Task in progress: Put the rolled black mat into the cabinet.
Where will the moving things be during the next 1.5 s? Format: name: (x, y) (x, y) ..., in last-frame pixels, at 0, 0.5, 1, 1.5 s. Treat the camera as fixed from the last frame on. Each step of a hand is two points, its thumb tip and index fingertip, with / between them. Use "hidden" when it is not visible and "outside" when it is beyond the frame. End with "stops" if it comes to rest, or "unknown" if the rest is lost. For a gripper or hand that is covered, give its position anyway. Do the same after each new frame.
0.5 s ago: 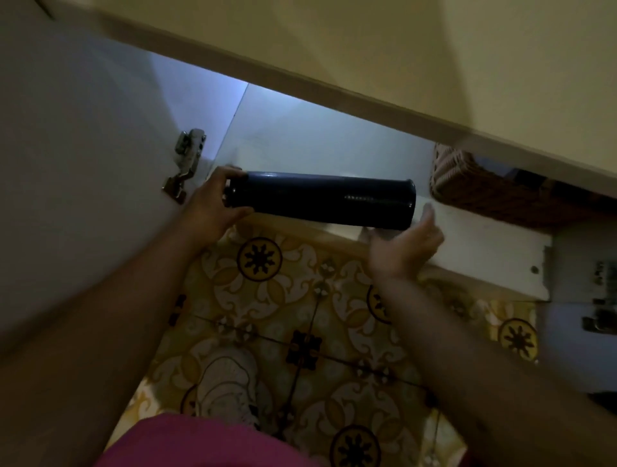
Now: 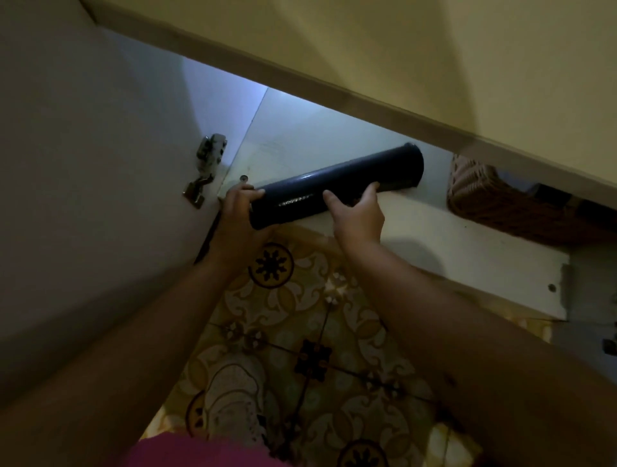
rolled black mat: (333, 187) (286, 148) (279, 131) (282, 137)
left hand: (277, 227)/(261, 193) (279, 215)/(257, 191) (266, 199)/(246, 171) (284, 214)/(254, 176)
right hand: (329, 189)/(376, 181) (288, 152)/(314, 127) (276, 152)/(300, 121) (279, 155)/(308, 124)

